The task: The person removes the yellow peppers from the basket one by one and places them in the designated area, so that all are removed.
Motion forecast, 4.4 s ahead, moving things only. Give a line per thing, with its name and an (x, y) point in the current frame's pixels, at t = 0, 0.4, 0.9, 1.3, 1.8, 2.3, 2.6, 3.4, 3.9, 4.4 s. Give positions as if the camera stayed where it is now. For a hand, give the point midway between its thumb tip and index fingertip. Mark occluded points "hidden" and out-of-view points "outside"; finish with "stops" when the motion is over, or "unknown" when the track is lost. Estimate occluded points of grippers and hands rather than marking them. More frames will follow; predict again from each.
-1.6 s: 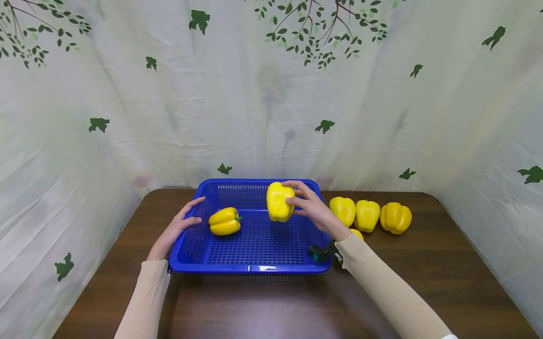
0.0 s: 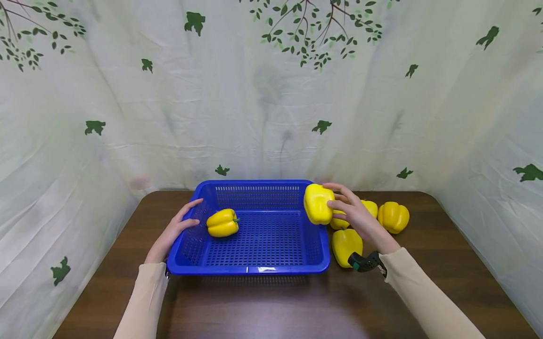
yellow bell pepper: (318, 203) (329, 206) (342, 210) (353, 216) (365, 222) (373, 227) (377, 234) (376, 246) stops
right hand: (317, 193) (328, 195) (341, 200) (353, 204) (364, 210) (372, 216) (377, 222) (375, 235) stops

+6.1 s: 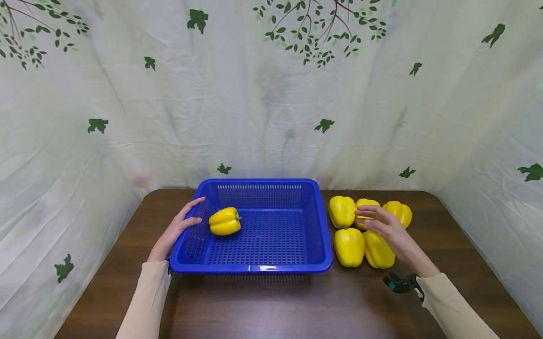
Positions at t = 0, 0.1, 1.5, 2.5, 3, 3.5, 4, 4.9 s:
right hand: (352, 214) (349, 214) (288, 199) (254, 204) (240, 209) (232, 217) (226, 219) (221, 218)

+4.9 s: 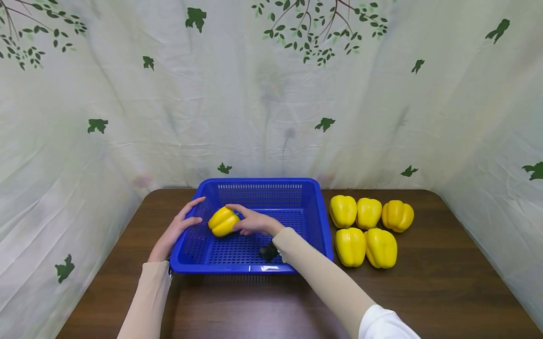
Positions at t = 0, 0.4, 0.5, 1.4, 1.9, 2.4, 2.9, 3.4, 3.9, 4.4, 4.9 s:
yellow bell pepper: (223, 221) (223, 221) (223, 221) (223, 222) (228, 220) (233, 219) (237, 217) (244, 214) (256, 210) (271, 208) (283, 206)
right hand: (221, 218) (218, 215) (217, 215) (212, 215) (219, 212) (223, 212) (229, 209) (236, 204) (249, 200) (265, 197) (278, 195)

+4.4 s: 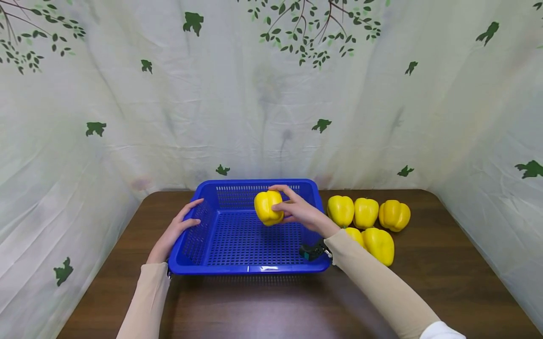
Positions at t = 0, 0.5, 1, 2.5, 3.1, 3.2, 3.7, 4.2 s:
yellow bell pepper: (269, 208) (280, 206) (293, 205) (335, 204) (349, 208) (351, 209) (362, 213) (372, 214)
right hand: (263, 197) (276, 196) (289, 193) (332, 194) (348, 198) (349, 199) (359, 202) (371, 204)

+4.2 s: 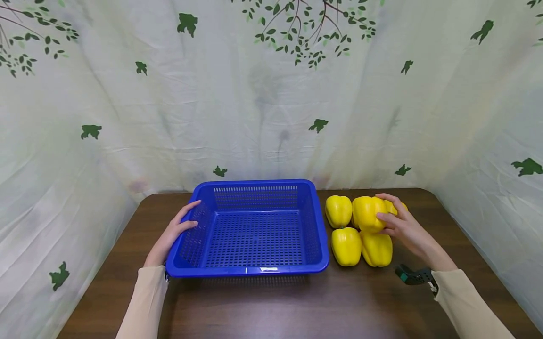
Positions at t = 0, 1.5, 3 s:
yellow bell pepper: (369, 214) (406, 231) (402, 243)
right hand: (368, 204) (404, 219) (401, 230)

